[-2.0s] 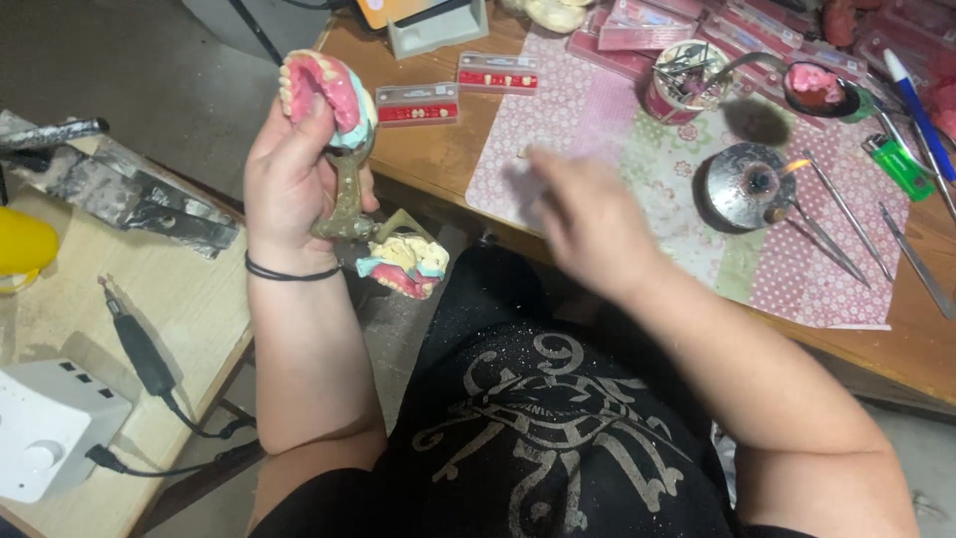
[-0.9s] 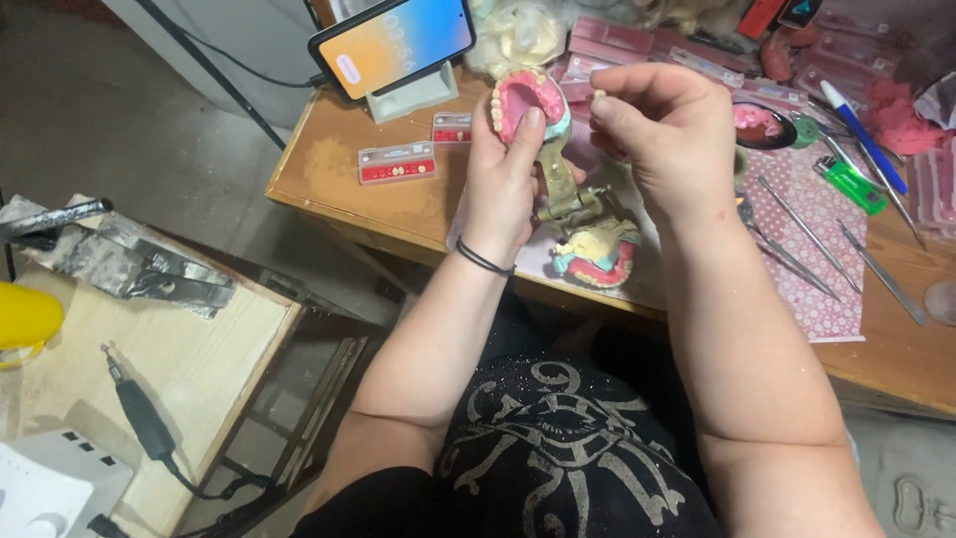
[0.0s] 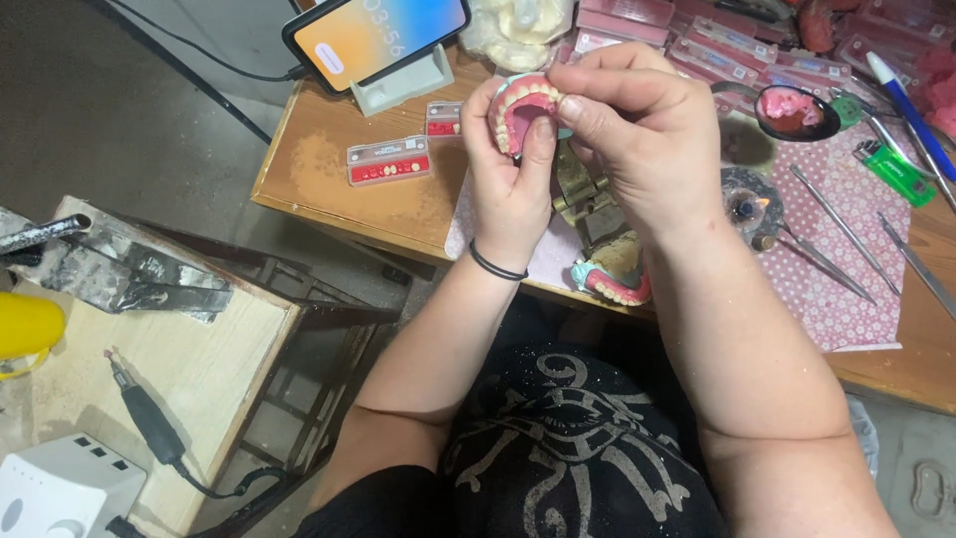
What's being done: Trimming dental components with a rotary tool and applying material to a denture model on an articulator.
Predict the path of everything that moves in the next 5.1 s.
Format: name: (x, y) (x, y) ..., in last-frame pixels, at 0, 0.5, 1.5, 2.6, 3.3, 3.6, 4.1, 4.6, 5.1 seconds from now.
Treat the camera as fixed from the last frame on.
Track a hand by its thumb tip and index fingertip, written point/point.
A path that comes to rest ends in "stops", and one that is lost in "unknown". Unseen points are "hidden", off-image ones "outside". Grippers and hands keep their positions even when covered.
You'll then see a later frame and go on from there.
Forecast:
brass articulator with denture models: (580, 191) (574, 190) (573, 194) (570, 190) (564, 192) (608, 202) (640, 244) (641, 242) (626, 238)
left hand: (542, 126)/(504, 85) (537, 125)/(493, 86) (538, 128)/(495, 92) (535, 128)/(494, 89) (531, 113)/(497, 68) (580, 174)/(577, 95) (593, 351)/(650, 204) (658, 306)/(662, 213) (653, 294)/(658, 211)
right hand: (557, 105)/(559, 71) (562, 96)/(557, 87) (568, 100)/(561, 95) (584, 96)/(575, 76) (619, 309)/(622, 232) (617, 322)/(654, 214) (641, 310)/(692, 207) (633, 307)/(696, 213) (621, 302)/(674, 224)

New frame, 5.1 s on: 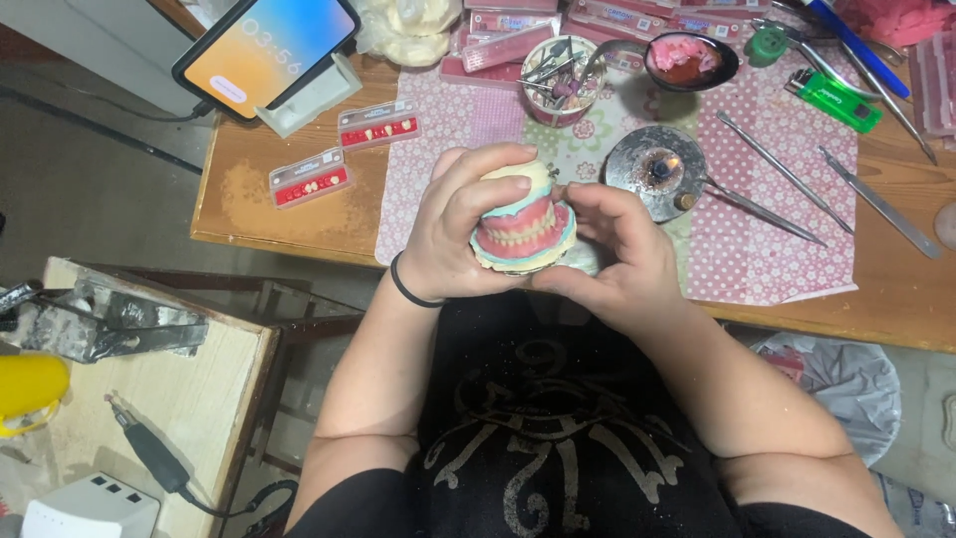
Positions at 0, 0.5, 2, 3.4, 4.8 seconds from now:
brass articulator with denture models: (521, 218) (523, 216) (521, 228) (469, 235) (472, 230)
left hand: (554, 272)/(527, 188) (557, 261)/(541, 180) (507, 296)/(534, 158) (433, 219)/(487, 164) (443, 216)/(490, 162)
right hand: (537, 282)/(577, 194) (535, 269)/(563, 194) (537, 289)/(580, 177) (485, 217)/(491, 225) (489, 211)/(496, 220)

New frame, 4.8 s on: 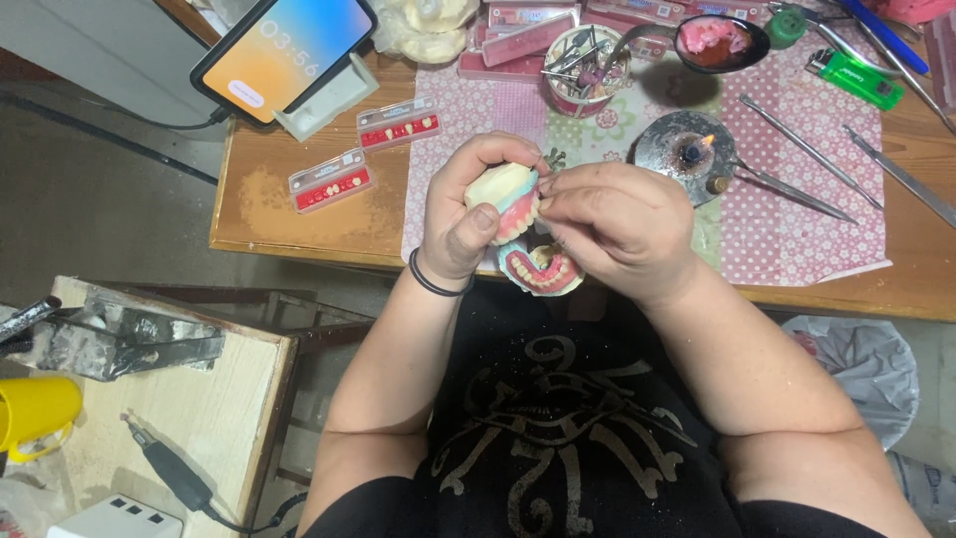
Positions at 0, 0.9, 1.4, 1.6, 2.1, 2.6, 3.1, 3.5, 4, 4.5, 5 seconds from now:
brass articulator with denture models: (520, 226) (524, 227) (524, 226) (524, 227) (539, 227) (553, 211) (549, 213) (548, 214) (543, 234) (516, 179) (533, 146)
left hand: (493, 213)/(532, 158) (492, 214)/(535, 158) (493, 214)/(536, 159) (491, 211)/(533, 156) (530, 226)/(554, 164) (573, 275)/(568, 162) (560, 273)/(558, 166) (570, 282)/(565, 164) (519, 303)/(536, 138) (527, 179)/(515, 94) (549, 137)/(530, 52)
right hand: (538, 206)/(545, 214) (541, 201)/(551, 216) (540, 202)/(550, 209) (557, 236)/(581, 186) (547, 291)/(599, 197) (558, 270)/(623, 190) (558, 270)/(621, 198) (556, 271)/(622, 199) (554, 299)/(620, 225) (529, 331)/(592, 274) (574, 272)/(562, 247)

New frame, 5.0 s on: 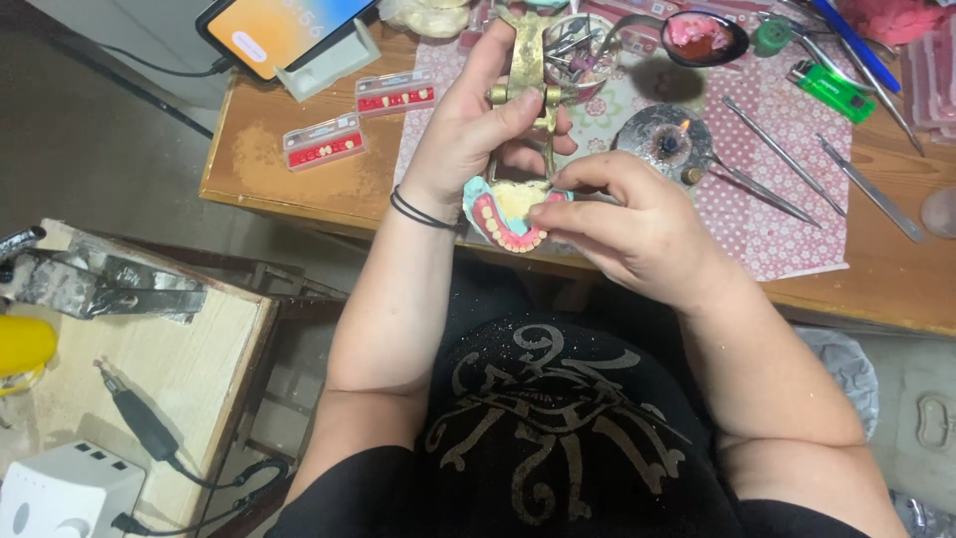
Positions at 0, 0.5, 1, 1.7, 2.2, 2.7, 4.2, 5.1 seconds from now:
brass articulator with denture models: (523, 108) (547, 104) (565, 87) (568, 88) (567, 86) (567, 76) (559, 89) (555, 88)
metal wax spatula: (765, 191) (765, 191) (765, 191) (761, 184) (763, 173) (784, 174) (822, 147) (817, 74)
left hand: (538, 101)/(528, 20) (560, 96)/(556, 33) (579, 71)/(573, 20) (576, 80)/(578, 39) (575, 81)/(572, 39) (572, 79)/(564, 48) (576, 80)/(572, 41) (573, 81)/(563, 33)
right hand: (551, 234)/(541, 207) (574, 223)/(569, 211) (811, 134)/(821, 136) (786, 208)/(800, 198) (789, 189)/(790, 184) (720, 291)/(795, 220) (815, 120)/(831, 96) (826, 65)/(795, 55)

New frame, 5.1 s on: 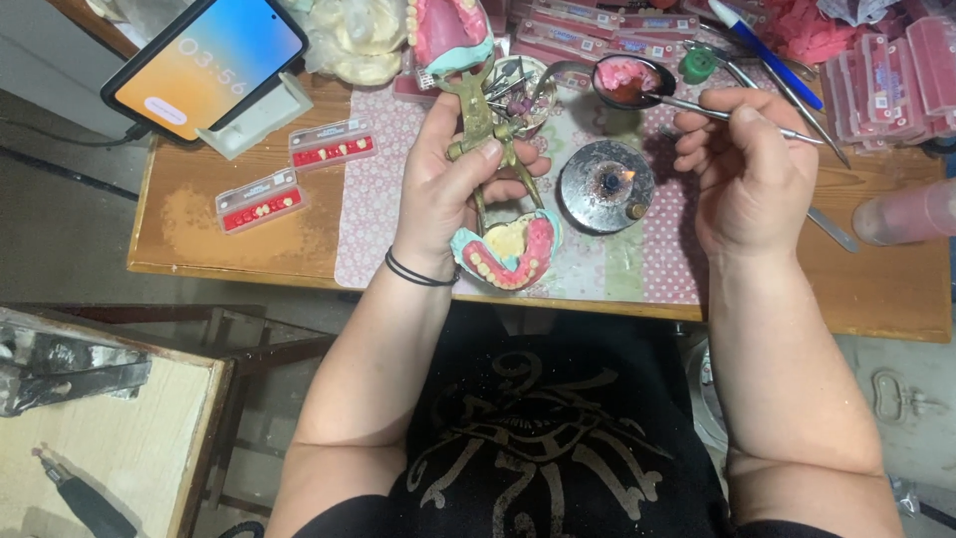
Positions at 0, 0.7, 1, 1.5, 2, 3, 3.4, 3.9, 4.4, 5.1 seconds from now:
metal wax spatula: (732, 118) (637, 270) (637, 282) (740, 117) (718, 163) (637, 266) (641, 269) (632, 252) (685, 201) (713, 171)
right hand: (738, 112)/(710, 101) (651, 275)/(626, 266) (643, 290)/(620, 278) (756, 104)/(731, 105) (734, 157)/(710, 155) (645, 279)/(627, 267) (653, 281)/(633, 269) (649, 257)/(630, 247) (707, 201)/(681, 194) (728, 162)/(699, 160)

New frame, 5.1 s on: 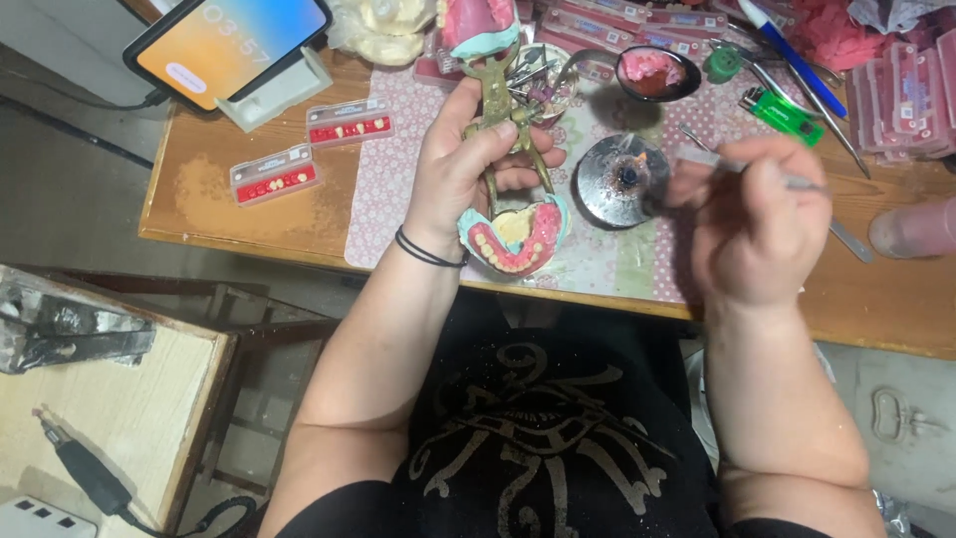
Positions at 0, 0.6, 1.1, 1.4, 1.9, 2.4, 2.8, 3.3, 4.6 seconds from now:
brass articulator with denture models: (499, 130) (498, 124) (498, 123) (498, 123) (497, 122) (499, 123) (497, 123) (497, 121) (477, 135)
metal wax spatula: (739, 169) (644, 252) (653, 255) (651, 244) (638, 244) (689, 228) (771, 127) (802, 154) (721, 210)
left hand: (511, 129)/(495, 76) (509, 127)/(507, 79) (508, 127)/(504, 79) (507, 127)/(507, 81) (508, 126)/(508, 81) (509, 126)/(505, 81) (507, 124)/(509, 82) (505, 123)/(508, 88) (495, 135)/(492, 105)
right hand: (756, 159)/(725, 157) (659, 267)/(634, 252) (665, 267)/(643, 253) (666, 257)/(644, 244) (654, 260)/(629, 242) (694, 240)/(667, 221) (775, 129)/(762, 113) (790, 179)/(778, 136) (750, 160)/(749, 148)

